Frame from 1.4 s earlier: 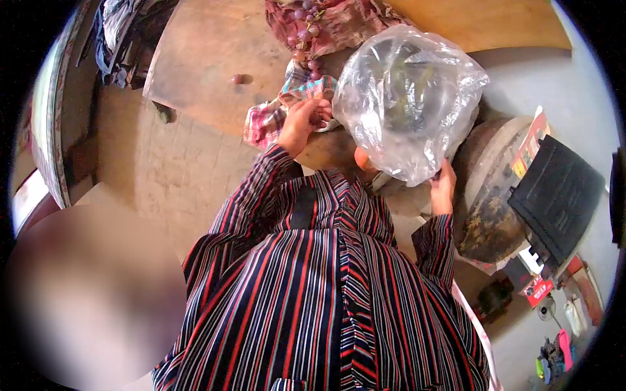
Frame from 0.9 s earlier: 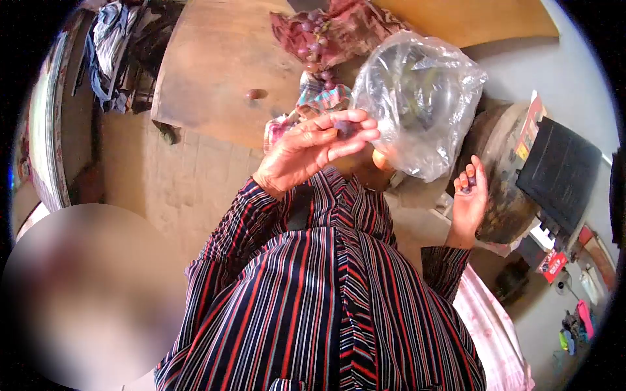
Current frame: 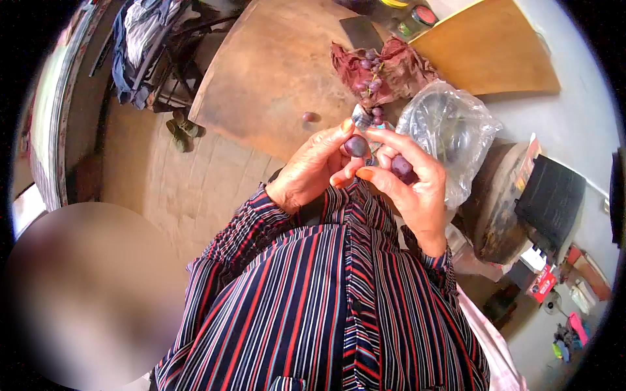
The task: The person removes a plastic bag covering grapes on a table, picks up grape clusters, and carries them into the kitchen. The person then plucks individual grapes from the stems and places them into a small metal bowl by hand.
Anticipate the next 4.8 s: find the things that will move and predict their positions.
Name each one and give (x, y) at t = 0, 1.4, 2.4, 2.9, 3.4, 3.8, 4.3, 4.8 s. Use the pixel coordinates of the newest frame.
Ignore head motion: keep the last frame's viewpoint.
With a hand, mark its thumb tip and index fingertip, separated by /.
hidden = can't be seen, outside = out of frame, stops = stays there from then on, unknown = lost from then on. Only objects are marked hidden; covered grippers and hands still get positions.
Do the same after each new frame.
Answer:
bunch of purple grapes: (371, 78) (371, 78) (371, 78) (371, 78) (371, 78) (372, 76) (366, 82) (384, 83)
loose purple grape: (308, 117) (308, 117) (320, 134) (299, 154) (291, 161) (291, 165) (291, 165) (298, 161)
left hand: (344, 118)/(364, 146) (290, 175)/(299, 193) (302, 141)/(316, 146) (292, 142)/(310, 150) (284, 148)/(300, 155) (283, 152)/(297, 160) (285, 153)/(297, 159) (293, 149)/(304, 155)
right hand: (367, 170)/(372, 136) (311, 129)/(314, 110) (334, 132)/(324, 128) (354, 120)/(353, 114) (385, 76)/(385, 76) (387, 71)/(390, 74) (380, 70)/(379, 72) (402, 82)/(400, 81)

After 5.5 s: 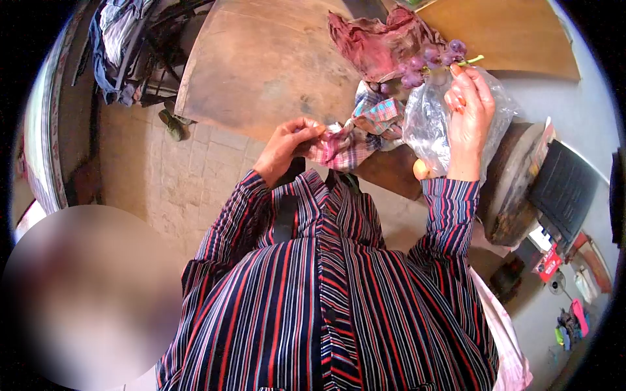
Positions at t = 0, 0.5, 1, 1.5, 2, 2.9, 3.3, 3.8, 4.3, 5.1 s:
bunch of purple grapes: (430, 63) (380, 64) (345, 50) (359, 47) stops
loose purple grape: hidden hidden (377, 89) (377, 89) (377, 89) (377, 89) (386, 91) (385, 99) hidden hidden
left hand: (318, 127)/(321, 132) (313, 123)/(318, 127) (296, 135)/(299, 138) (297, 132)/(300, 136) (297, 133)/(299, 136) (301, 133)/(304, 136) stops
right hand: (457, 71)/(460, 71) (394, 72)/(397, 70) (363, 35)/(361, 36) (403, 51)/(404, 54) (416, 84)/(418, 78) (397, 113)/(392, 94) (385, 98)/(392, 90) (391, 109)/(387, 93) (388, 96)/(386, 96) (370, 97)/(373, 88)

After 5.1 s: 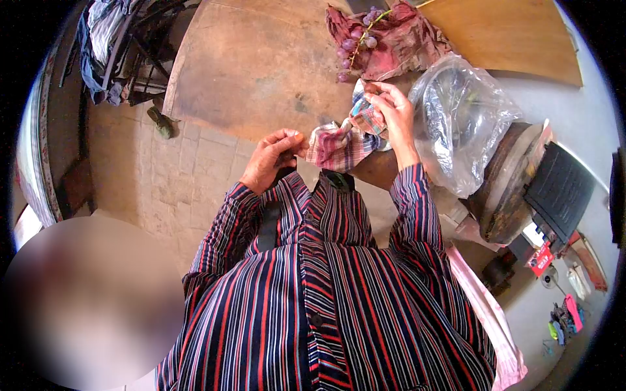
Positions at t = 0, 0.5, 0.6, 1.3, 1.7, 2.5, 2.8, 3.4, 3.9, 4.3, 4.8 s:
loose purple grape: (371, 88) (333, 145) (326, 153) (306, 184) (302, 187) (300, 181) (304, 170) hidden hidden hidden hidden
left hand: (297, 136)/(302, 139) (318, 133)/(339, 142) (315, 136)/(335, 147) (305, 157)/(325, 162) (298, 155)/(328, 156) (300, 151)/(314, 158) (295, 151)/(322, 148) (327, 67)/(339, 65) (368, 22)/(371, 26) (372, 15)/(370, 22) (363, 18)/(364, 27)
right hand: (369, 97)/(373, 87) (347, 153)/(339, 130) (341, 159)/(333, 136) (328, 160)/(319, 153) (346, 144)/(341, 147) (324, 166)/(319, 159) (362, 113)/(353, 116) (370, 84)/(364, 83) (364, 135)/(367, 130) (363, 132)/(367, 127) (365, 128)/(372, 121)

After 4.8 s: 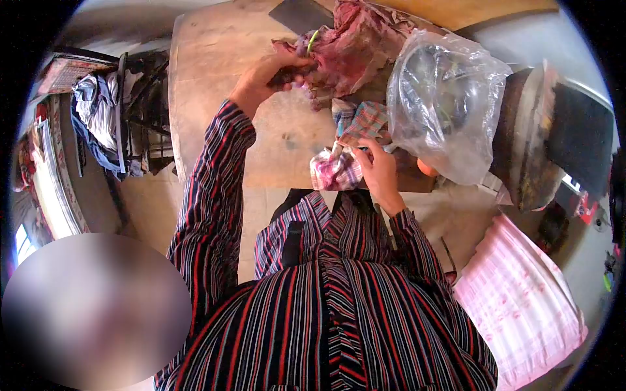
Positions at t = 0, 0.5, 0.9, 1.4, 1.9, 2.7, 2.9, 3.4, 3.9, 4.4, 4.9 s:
bunch of purple grapes: (306, 70) (283, 89) (258, 112) (232, 137) (195, 215) (230, 285) (224, 290) (223, 292) (200, 307) (170, 314) (149, 304)
dark red cloth: (354, 49) (347, 48) (346, 52) (336, 59) (244, 148) (272, 240) (244, 288) (312, 160) (258, 268) hidden hidden
left hand: (304, 59)/(311, 64) (274, 99)/(287, 99) (244, 127)/(258, 120) (216, 155)/(231, 147) (187, 241)/(194, 226) (231, 312)/(229, 293) (226, 318)/(224, 301) (219, 317)/(219, 307) (196, 326)/(196, 319) (164, 328)/(164, 322) (143, 316)/(143, 310)
right hand: (356, 152)/(361, 142) (357, 79)/(372, 70) (364, 72)/(374, 71) (365, 72)/(376, 71) (289, 139)/(301, 136) (296, 222)/(297, 212) (298, 222)/(304, 210) (361, 139)/(370, 133) (232, 254)/(234, 251) (165, 272)/(168, 270) (136, 271)/(138, 270)

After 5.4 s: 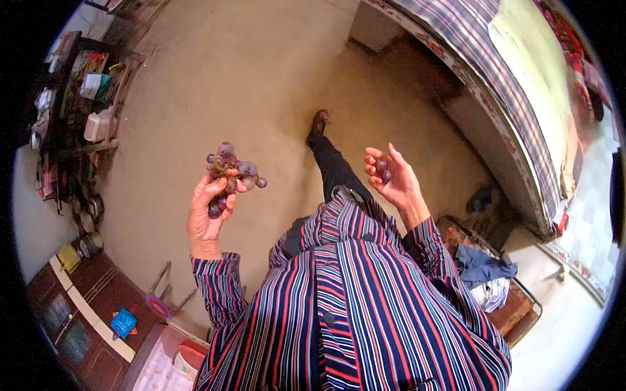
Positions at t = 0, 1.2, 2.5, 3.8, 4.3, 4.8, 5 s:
bunch of purple grapes: (233, 169) outside outside hidden hidden hidden hidden
left hand: (219, 178)/(230, 170) outside unknown
right hand: (393, 144)/(369, 150) (399, 15)/(389, 18) outside outside unknown

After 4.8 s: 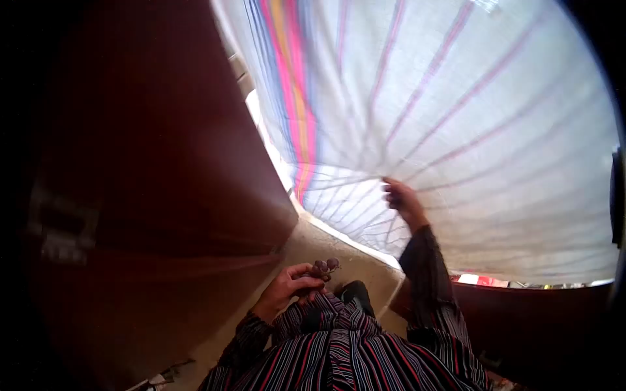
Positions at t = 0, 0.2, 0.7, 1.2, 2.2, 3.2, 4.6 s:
bunch of purple grapes: (323, 270) (335, 256) (356, 159) (367, 136) (369, 95) hidden (116, 1)
white striped door curtain: (421, 127) (508, 180) (557, 243) (594, 243) hidden hidden hidden
left hand: (319, 281)/(323, 278) (327, 266)/(332, 264) (348, 162)/(355, 169) (361, 138)/(365, 147) (365, 94)/(368, 102) unknown
right hand: (391, 183)/(382, 179) (519, 193)/(517, 187) (507, 226)/(501, 225) (460, 250)/(453, 251) (445, 172)/(437, 176) (390, 318)/(371, 320) outside

